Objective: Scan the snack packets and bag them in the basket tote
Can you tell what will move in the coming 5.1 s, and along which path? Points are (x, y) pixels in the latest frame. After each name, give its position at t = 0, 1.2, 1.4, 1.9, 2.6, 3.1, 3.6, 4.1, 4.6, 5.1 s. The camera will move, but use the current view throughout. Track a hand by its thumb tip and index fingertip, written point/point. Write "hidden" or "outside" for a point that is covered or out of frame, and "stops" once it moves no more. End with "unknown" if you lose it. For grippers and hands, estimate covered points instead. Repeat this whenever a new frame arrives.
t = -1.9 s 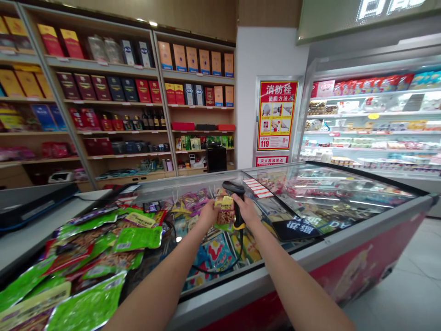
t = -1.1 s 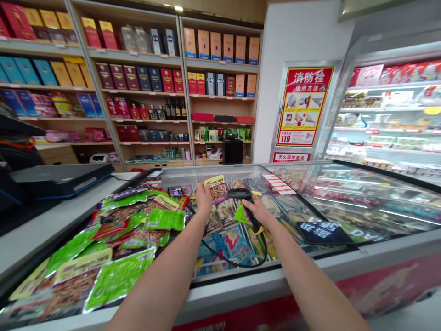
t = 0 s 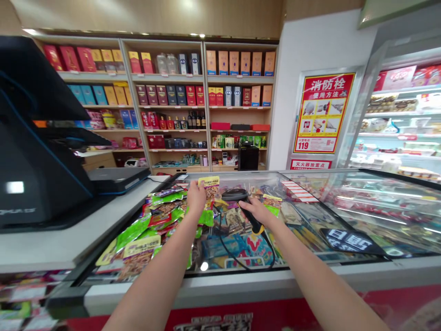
black and yellow barcode scanner: (243, 205) (286, 198) (284, 193) (282, 200) (278, 205) (278, 205) (264, 204) (215, 204) (226, 206) (286, 197)
yellow and purple snack packet: (209, 188) (173, 209) (173, 209) (173, 209) (173, 209) (173, 209) (173, 209) hidden hidden hidden
green snack packet: (273, 211) (273, 212) (273, 211) (255, 185) (249, 185) (249, 186) (236, 181) (173, 200) (178, 202) (169, 204)
left hand: (201, 183)/(201, 184) (272, 219)/(261, 210) (263, 217)/(261, 212) (251, 188)/(246, 190) (246, 192)/(245, 191) (246, 192)/(244, 191) (235, 183)/(233, 184) (163, 198)/(162, 197) (169, 190)/(167, 185) (265, 198)/(260, 201)
right hand: (237, 203)/(239, 206) (281, 190)/(281, 199) (281, 187)/(280, 194) (278, 194)/(278, 200) (273, 201)/(274, 205) (272, 201)/(274, 206) (258, 199)/(258, 204) (208, 204)/(213, 207) (218, 205)/(223, 208) (282, 189)/(280, 197)

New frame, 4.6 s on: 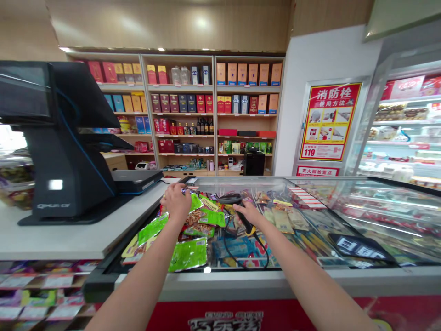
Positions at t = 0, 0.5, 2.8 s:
black and yellow barcode scanner: (238, 207) (294, 201) (284, 205)
yellow and purple snack packet: (283, 205) (283, 205) (259, 186)
left hand: (186, 190)/(184, 186) (273, 202)/(268, 204) (252, 187)/(250, 188)
right hand: (231, 205)/(235, 209) (290, 194)/(288, 201) (279, 199)/(280, 206)

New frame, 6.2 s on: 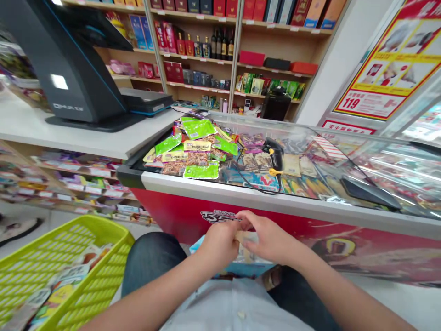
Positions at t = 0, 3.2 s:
left hand: (230, 240)/(240, 235) (101, 313)/(103, 298)
right hand: (244, 241)/(234, 220) (117, 297)/(106, 275)

